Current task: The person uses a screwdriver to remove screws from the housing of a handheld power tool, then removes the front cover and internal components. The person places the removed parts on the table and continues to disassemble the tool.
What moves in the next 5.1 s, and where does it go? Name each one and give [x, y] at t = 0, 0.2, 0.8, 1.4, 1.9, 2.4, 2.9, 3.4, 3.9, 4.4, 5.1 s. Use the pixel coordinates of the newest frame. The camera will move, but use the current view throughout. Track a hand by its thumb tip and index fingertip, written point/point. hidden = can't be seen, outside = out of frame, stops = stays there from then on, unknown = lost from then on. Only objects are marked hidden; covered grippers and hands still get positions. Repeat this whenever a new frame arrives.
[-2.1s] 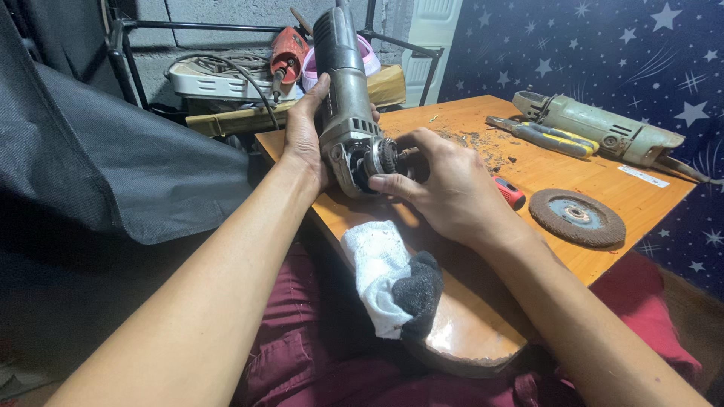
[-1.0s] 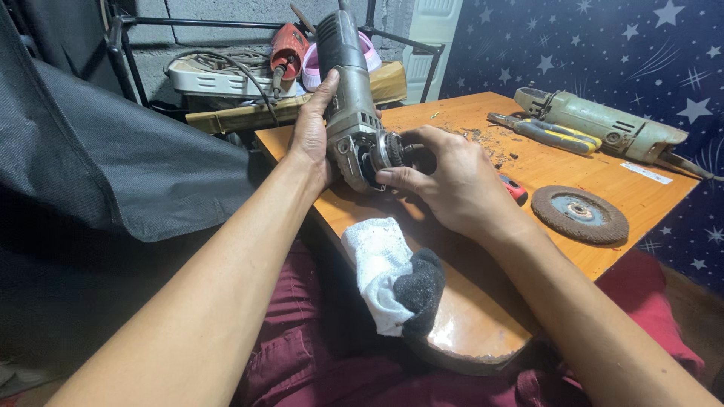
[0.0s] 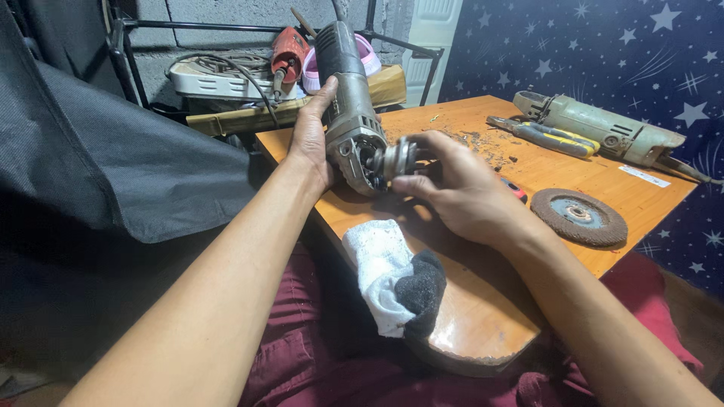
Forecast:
metal spindle and gear cover assembly: [399, 159] [424, 134] [423, 124] [439, 120] [399, 147] [388, 158] [388, 160] [383, 160] stops
left hand: [329, 75]/[363, 99] [321, 74]/[359, 96] [309, 77]/[350, 91] [310, 78]/[351, 93] [314, 78]/[356, 99] [325, 76]/[359, 99] [325, 76]/[362, 101] [322, 73]/[359, 95] [325, 69]/[360, 92] [320, 70]/[358, 93] [331, 81]/[361, 106]
right hand: [394, 183]/[395, 155] [419, 141]/[417, 133] [431, 137]/[420, 125] [441, 126]/[426, 111] [386, 177]/[403, 121] [370, 186]/[386, 151] [371, 193]/[384, 158] [374, 177]/[378, 161] [366, 181]/[385, 153] [365, 184]/[375, 155] [374, 177]/[382, 156]

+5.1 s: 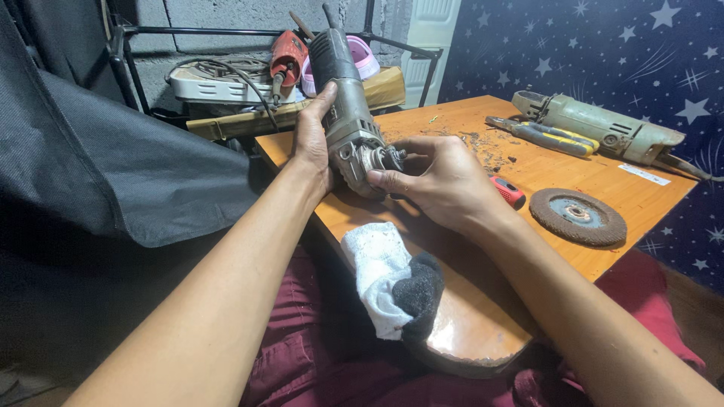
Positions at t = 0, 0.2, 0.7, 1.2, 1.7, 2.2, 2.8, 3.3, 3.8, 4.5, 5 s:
grey angle grinder body: [347, 104] [347, 107] [344, 103] [330, 83] [359, 72] [365, 76] [372, 83] [358, 85] [354, 85] [359, 84] [365, 88]
metal spindle and gear cover assembly: [378, 163] [375, 165] [373, 166] [359, 157] [377, 147] [379, 140] [374, 151] [364, 149] [362, 148] [369, 155] [373, 158]
small dark screw: hidden hidden hidden hidden hidden hidden hidden hidden hidden [428, 151] [400, 160]
left hand: [329, 83]/[359, 107] [334, 83]/[353, 98] [328, 83]/[357, 102] [291, 69]/[346, 82] [324, 59]/[376, 87] [341, 73]/[389, 104] [352, 73]/[387, 103] [337, 75]/[376, 107] [332, 77]/[370, 106] [342, 76]/[373, 104] [352, 78]/[371, 101]
right hand: [371, 179]/[379, 157] [368, 183]/[375, 171] [355, 188]/[373, 155] [349, 188]/[360, 165] [368, 173]/[376, 151] [373, 168]/[384, 150] [495, 154]/[495, 145] [497, 175]/[502, 163] [510, 154]/[515, 155] [434, 139]/[431, 149] [407, 175]/[405, 167]

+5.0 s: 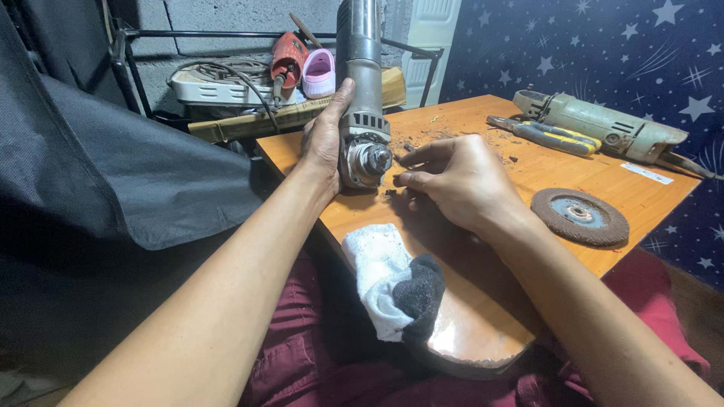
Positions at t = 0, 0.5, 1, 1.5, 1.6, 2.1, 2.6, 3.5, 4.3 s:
small dark screw: [397, 162] [386, 175] [382, 180] [381, 183] [382, 182] [383, 183] [383, 184] hidden hidden
right hand: [405, 177]/[402, 168] [392, 184]/[394, 176] [384, 183]/[391, 173] [384, 187]/[387, 173] [384, 185]/[385, 172] [383, 189]/[390, 175] [382, 191]/[389, 179] [382, 183]/[383, 173] [384, 183]/[384, 172]

